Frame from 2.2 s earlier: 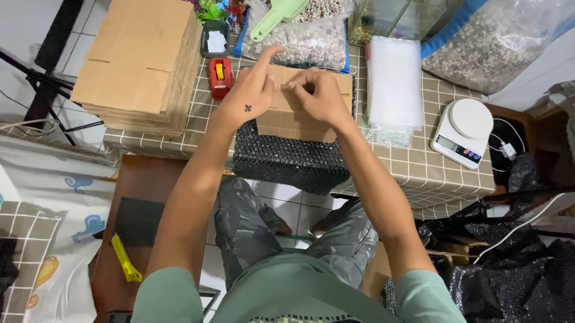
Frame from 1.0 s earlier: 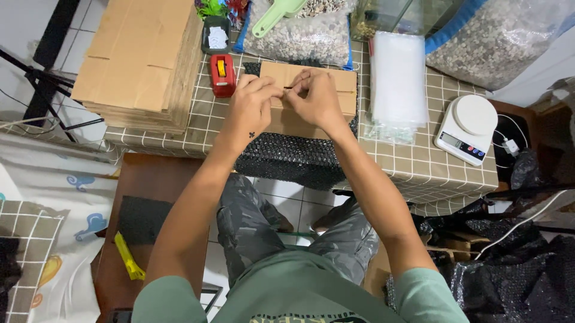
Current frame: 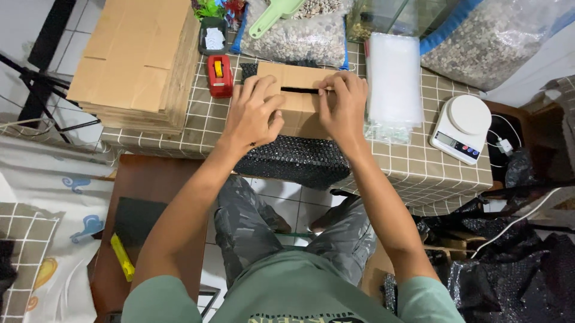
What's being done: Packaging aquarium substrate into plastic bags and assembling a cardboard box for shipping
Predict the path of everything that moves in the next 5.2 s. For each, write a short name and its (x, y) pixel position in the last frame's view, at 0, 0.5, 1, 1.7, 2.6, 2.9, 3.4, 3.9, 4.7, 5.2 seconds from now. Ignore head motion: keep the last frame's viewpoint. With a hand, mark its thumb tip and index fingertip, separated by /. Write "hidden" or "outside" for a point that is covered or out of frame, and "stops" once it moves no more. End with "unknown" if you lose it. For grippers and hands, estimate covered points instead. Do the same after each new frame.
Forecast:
left hand: (279, 113)/(283, 100) (223, 79)/(219, 68) (217, 72)/(219, 86) (216, 89)/(219, 89) (269, 81)/(238, 52) (265, 88)/(246, 47) (248, 87)/(216, 52) (250, 82)/(213, 41) (267, 91)/(248, 51) (269, 89)/(265, 53)
right hand: (323, 91)/(325, 89) (354, 92)/(363, 70) (323, 127)/(352, 64) (319, 131)/(352, 68) (330, 94)/(349, 80) (325, 71)/(327, 61) (327, 63)/(347, 37) (373, 82)/(365, 52) (334, 92)/(342, 64) (286, 108)/(288, 76)

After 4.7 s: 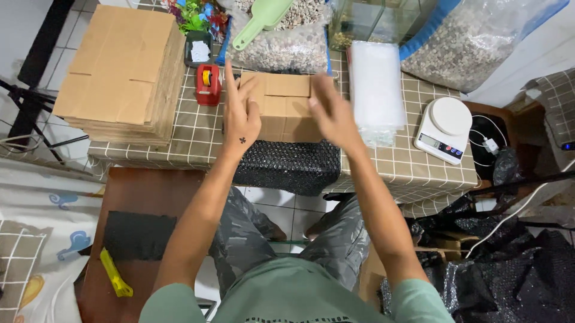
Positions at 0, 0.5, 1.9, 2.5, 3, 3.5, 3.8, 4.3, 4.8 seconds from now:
left hand: (250, 100)/(228, 62) (251, 98)/(245, 64) (246, 98)/(251, 94) (248, 115)/(235, 97) (248, 116)/(236, 103) (248, 117)/(229, 105) (255, 118)/(253, 114) (254, 122)/(254, 108) (254, 115)/(255, 106)
right hand: (315, 98)/(321, 72) (269, 116)/(270, 85) (263, 110)/(258, 102) stops

